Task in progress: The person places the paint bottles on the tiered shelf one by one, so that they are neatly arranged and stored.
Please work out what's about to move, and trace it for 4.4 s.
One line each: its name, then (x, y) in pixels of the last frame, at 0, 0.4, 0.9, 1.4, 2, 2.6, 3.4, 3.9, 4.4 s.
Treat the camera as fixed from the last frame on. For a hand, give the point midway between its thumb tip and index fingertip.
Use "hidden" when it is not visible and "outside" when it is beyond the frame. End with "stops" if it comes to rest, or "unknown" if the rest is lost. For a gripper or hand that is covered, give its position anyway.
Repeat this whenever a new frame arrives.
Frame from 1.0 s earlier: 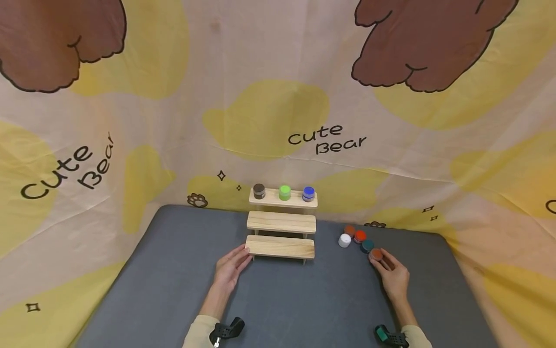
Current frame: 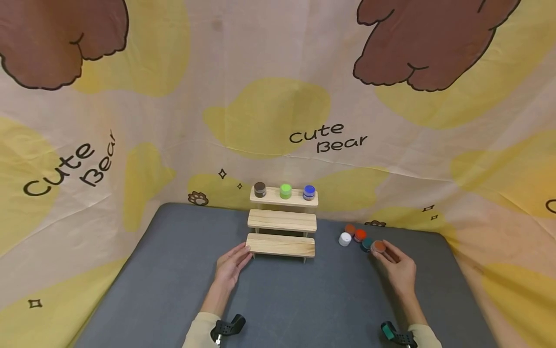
brown paint bottle: (378, 247) (369, 243) (351, 236) (334, 229) (314, 222) (295, 222) (267, 214) (258, 214) (258, 214)
right hand: (376, 246) (367, 243) (349, 235) (331, 229) (310, 222) (290, 222) (262, 214) (253, 213) (256, 212)

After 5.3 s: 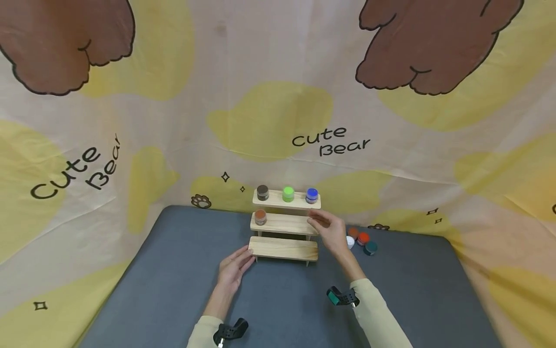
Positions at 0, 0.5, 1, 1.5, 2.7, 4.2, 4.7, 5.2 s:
white paint bottle: (350, 242) (350, 242) (350, 242) (348, 242) (343, 242) (335, 226) (321, 224) (305, 220)
right hand: (306, 215) (336, 221) (348, 234) (347, 240) (339, 242) (331, 224) (318, 223) (301, 219)

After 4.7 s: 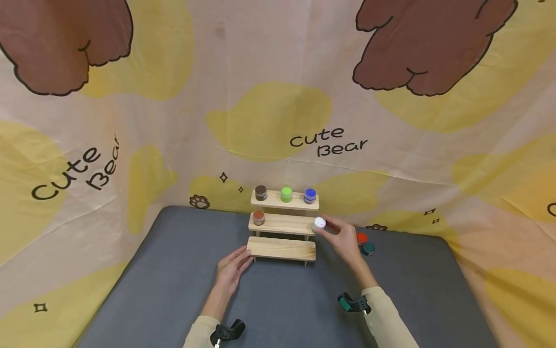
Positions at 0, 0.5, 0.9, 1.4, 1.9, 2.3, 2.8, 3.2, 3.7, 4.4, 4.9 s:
white paint bottle: (319, 224) (304, 220) (290, 222) (284, 220) stops
right hand: (316, 223) (300, 219) (286, 222) (280, 219) (281, 219) (281, 218) (298, 223) (319, 226) (351, 233) (371, 246) (368, 247)

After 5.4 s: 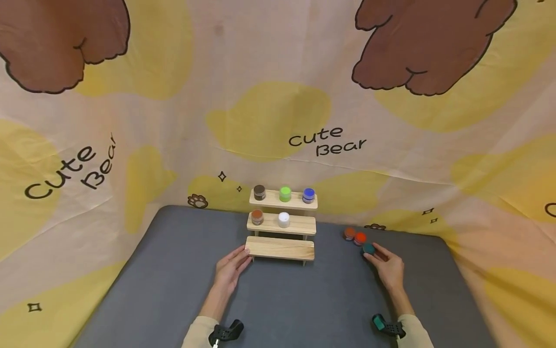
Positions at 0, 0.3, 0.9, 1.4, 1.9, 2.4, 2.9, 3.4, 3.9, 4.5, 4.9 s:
teal paint bottle: (367, 249) (366, 249) (358, 243) (349, 236) (334, 231) (318, 224) (308, 221) stops
right hand: (368, 249) (364, 248) (355, 242) (346, 235) (331, 230) (315, 223) (304, 221) (303, 220) (304, 220) (328, 220) (346, 223)

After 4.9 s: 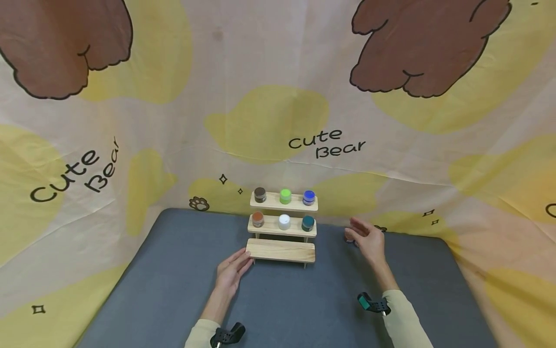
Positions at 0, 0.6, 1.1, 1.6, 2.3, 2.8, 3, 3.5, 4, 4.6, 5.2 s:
red paint bottle: hidden (361, 239) (361, 240) (364, 242) (356, 244) (344, 246) (341, 246) (330, 246) (314, 247) (295, 248) (278, 248)
right hand: (346, 224) (359, 235) (358, 240) (362, 242) (353, 245) (341, 245) (337, 246) (326, 246) (309, 247) (289, 248) (272, 248)

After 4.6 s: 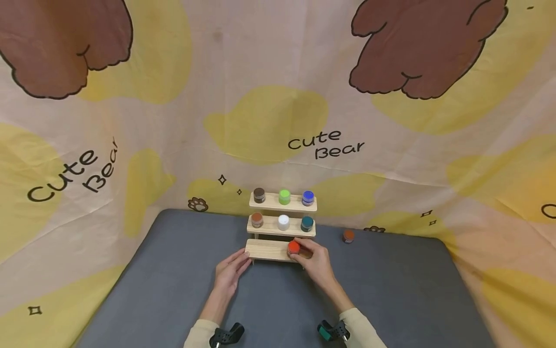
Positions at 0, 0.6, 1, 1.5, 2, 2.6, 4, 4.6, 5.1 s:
red paint bottle: (294, 248) (277, 248) (268, 247) stops
right hand: (288, 248) (271, 249) (264, 247) (263, 246) (271, 246) (300, 241) (347, 234) stops

